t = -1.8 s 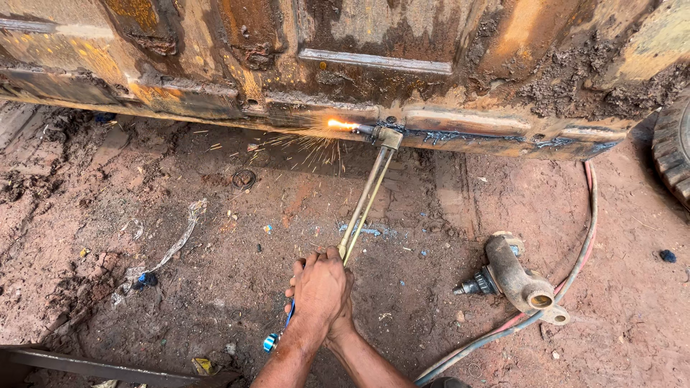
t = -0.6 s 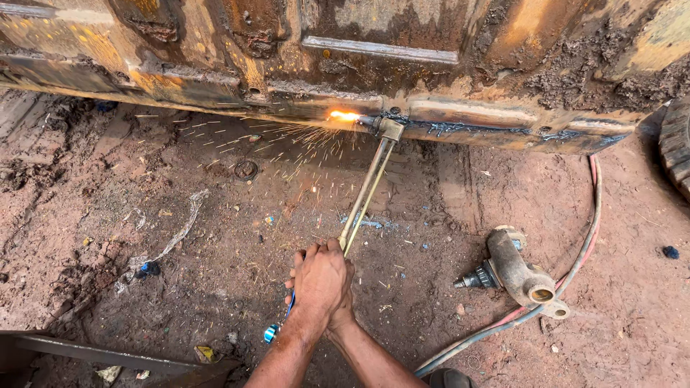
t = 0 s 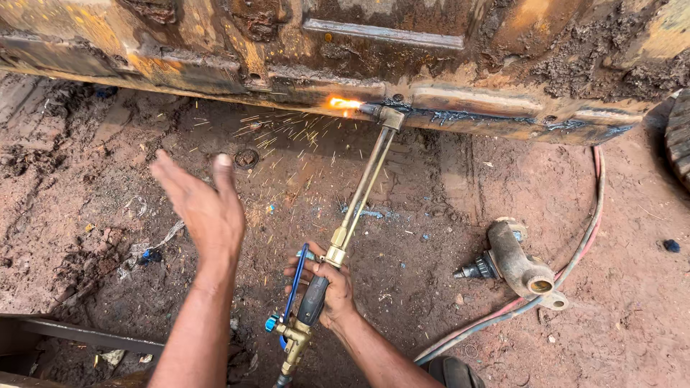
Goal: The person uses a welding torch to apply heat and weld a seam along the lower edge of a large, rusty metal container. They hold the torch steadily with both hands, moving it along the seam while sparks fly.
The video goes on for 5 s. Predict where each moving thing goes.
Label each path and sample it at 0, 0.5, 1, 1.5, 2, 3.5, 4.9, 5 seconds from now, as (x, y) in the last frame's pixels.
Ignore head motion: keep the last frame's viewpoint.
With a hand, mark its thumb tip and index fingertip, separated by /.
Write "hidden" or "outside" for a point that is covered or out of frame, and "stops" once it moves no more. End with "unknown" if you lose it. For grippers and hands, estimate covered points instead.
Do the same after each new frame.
left hand: (225, 158)/(160, 155) (345, 233)/(322, 228) (345, 248)/(333, 236) (350, 249)/(333, 237) (348, 248)/(333, 238) (345, 250)/(332, 239) stops
right hand: (316, 270)/(312, 242) (321, 266)/(309, 256) (330, 248)/(306, 244) (328, 247)/(307, 244) (326, 247)/(309, 241) (322, 255)/(311, 243) stops

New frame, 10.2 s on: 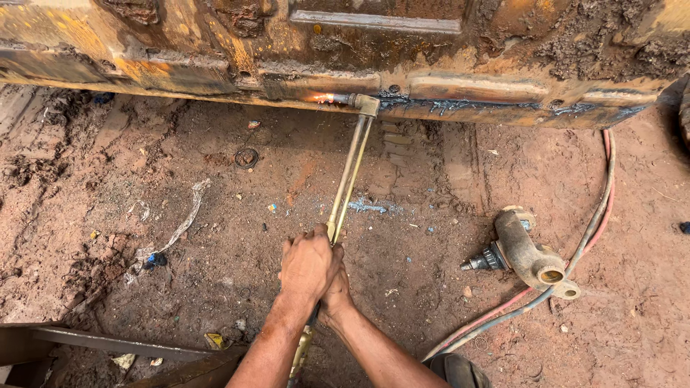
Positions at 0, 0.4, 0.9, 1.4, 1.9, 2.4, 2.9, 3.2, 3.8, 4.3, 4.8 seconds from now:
left hand: (338, 245)/(322, 234) (266, 313)/(269, 317) (273, 321)/(282, 325) (345, 251)/(318, 239) (317, 247)/(313, 240) (323, 249)/(318, 242) (321, 250)/(317, 241) (319, 250)/(316, 240) (322, 251)/(318, 242) stops
right hand: (321, 252)/(309, 248) (306, 265)/(298, 244) (309, 264)/(302, 243) (313, 255)/(296, 251) (314, 253)/(293, 247) (312, 256)/(298, 245) (310, 257)/(300, 245) (307, 257)/(300, 243) (311, 255)/(300, 244) (315, 255)/(300, 246) (324, 251)/(301, 246)

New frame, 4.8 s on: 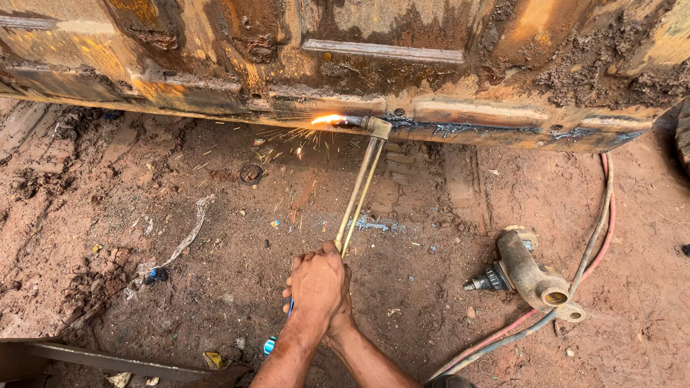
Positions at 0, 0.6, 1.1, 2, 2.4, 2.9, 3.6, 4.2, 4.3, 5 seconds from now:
right hand: (328, 266)/(305, 260) (325, 267)/(308, 259) (326, 268)/(308, 261) (315, 273)/(306, 261) (322, 270)/(307, 262) (327, 270)/(308, 260) (332, 278)/(327, 252) (328, 273)/(327, 264) (329, 273)/(330, 263) (334, 268)/(323, 258)

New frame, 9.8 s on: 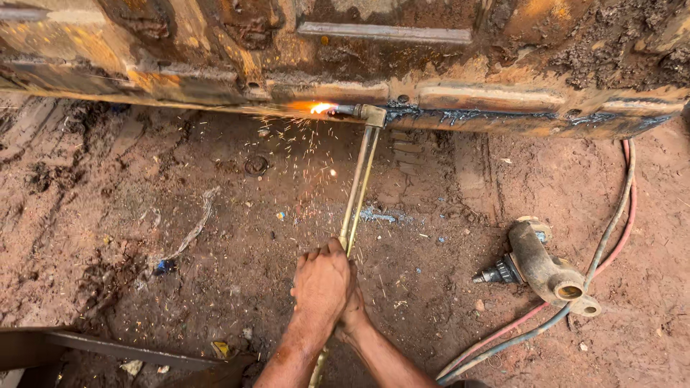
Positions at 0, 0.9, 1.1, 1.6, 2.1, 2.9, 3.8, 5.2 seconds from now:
brass gas torch with blue lever: (347, 235) (388, 271) (286, 228) (382, 281) (362, 283) (387, 328) (325, 270) (316, 248)
left hand: (337, 259)/(331, 249) outside outside (212, 380)/(189, 364) outside outside (312, 370)/(289, 329) (310, 269)/(297, 261)
right hand: (333, 267)/(319, 259) outside/(266, 268) outside/(128, 293) (286, 321)/(310, 253) (325, 305)/(330, 258) (331, 339)/(330, 280) (299, 304)/(289, 266) (298, 262)/(277, 261)

